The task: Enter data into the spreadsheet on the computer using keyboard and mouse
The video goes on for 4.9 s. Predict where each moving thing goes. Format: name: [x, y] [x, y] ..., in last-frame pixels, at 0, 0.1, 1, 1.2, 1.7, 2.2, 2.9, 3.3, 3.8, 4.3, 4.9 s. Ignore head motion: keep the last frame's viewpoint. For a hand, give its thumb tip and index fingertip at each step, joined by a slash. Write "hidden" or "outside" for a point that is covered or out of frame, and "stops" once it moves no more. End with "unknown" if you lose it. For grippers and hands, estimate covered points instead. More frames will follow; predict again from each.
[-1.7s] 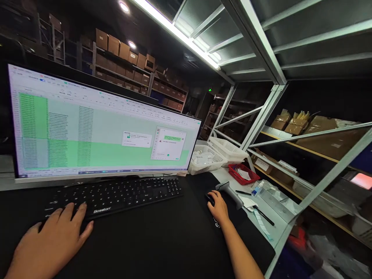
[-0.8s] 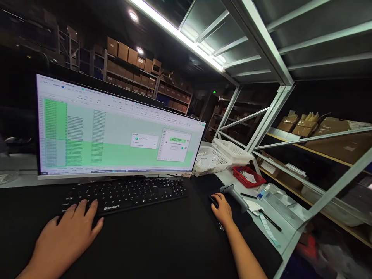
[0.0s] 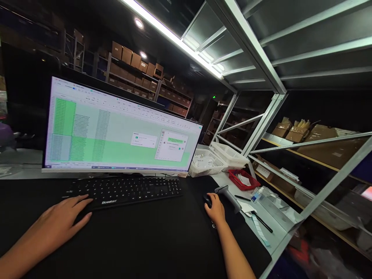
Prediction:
left hand: [89, 210]/[89, 199] [88, 211]/[89, 199] [95, 202]/[99, 195] [93, 201]/[90, 191] [97, 202]/[95, 195] [95, 201]/[94, 196] [95, 201]/[94, 197] [95, 202]/[94, 197] [95, 201]/[94, 197] [84, 198]/[82, 190] [96, 203]/[97, 195]
right hand: [207, 204]/[206, 194] [207, 204]/[206, 194] [108, 200]/[109, 193] [111, 199]/[112, 194] [113, 198]/[114, 193] [112, 199]/[117, 186] [139, 190]/[128, 195] [125, 194]/[122, 188] [121, 197]/[119, 190] [134, 193]/[126, 187] [125, 195]/[125, 182]

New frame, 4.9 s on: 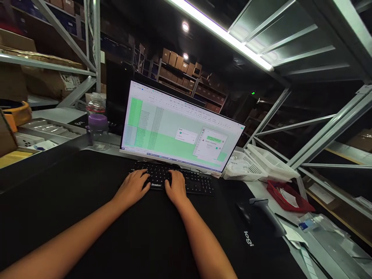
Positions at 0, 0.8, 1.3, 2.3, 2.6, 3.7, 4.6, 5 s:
left hand: [149, 182]/[149, 176] [137, 179]/[144, 180] [134, 177]/[138, 178] [143, 179]/[145, 175] [148, 182]/[150, 176] [136, 178]/[139, 175] [129, 178]/[135, 177] [133, 179]/[139, 181]
right hand: [167, 181]/[168, 170] [161, 184]/[160, 177] [164, 182]/[165, 175] [162, 182]/[165, 173] [161, 183]/[165, 171] [171, 183]/[163, 180] stops

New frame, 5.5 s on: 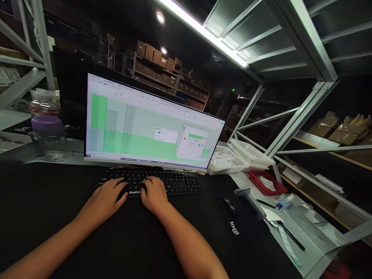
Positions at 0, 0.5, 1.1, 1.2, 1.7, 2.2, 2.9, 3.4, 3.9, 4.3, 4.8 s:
left hand: [125, 192]/[126, 182] [120, 187]/[117, 179] [125, 191]/[126, 183] [125, 191]/[126, 184] [124, 191]/[127, 184] [125, 190]/[127, 183] [126, 191]/[127, 184] [126, 191]/[127, 183] [126, 191]/[127, 183] [121, 190]/[123, 182] [125, 191]/[126, 185]
right hand: [141, 189]/[141, 182] [143, 189]/[141, 182] [139, 190]/[140, 182] [141, 189]/[140, 183] [135, 184]/[135, 178] [133, 188]/[136, 180] [154, 185]/[145, 188] [144, 186]/[141, 180] stops

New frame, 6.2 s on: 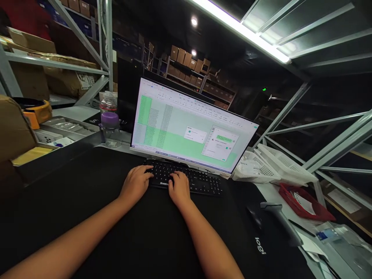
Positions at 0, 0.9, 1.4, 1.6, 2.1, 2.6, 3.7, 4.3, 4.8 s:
right hand: [170, 181]/[169, 174] [170, 181]/[169, 175] [170, 180]/[170, 174] [171, 179]/[172, 173] [191, 173]/[191, 173] [187, 174]/[189, 171] stops

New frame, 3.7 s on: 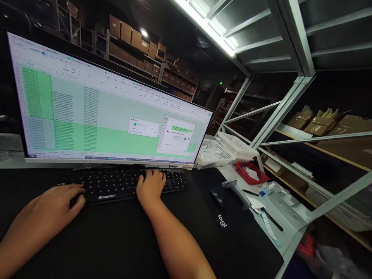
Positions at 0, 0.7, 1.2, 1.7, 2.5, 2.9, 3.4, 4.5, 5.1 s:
right hand: [141, 176]/[145, 173] [142, 176]/[144, 174] [142, 177]/[145, 173] [139, 177]/[141, 173] [133, 181]/[136, 175] [134, 181]/[135, 176] [123, 187]/[125, 178] [130, 190]/[122, 188] [112, 194]/[113, 184]

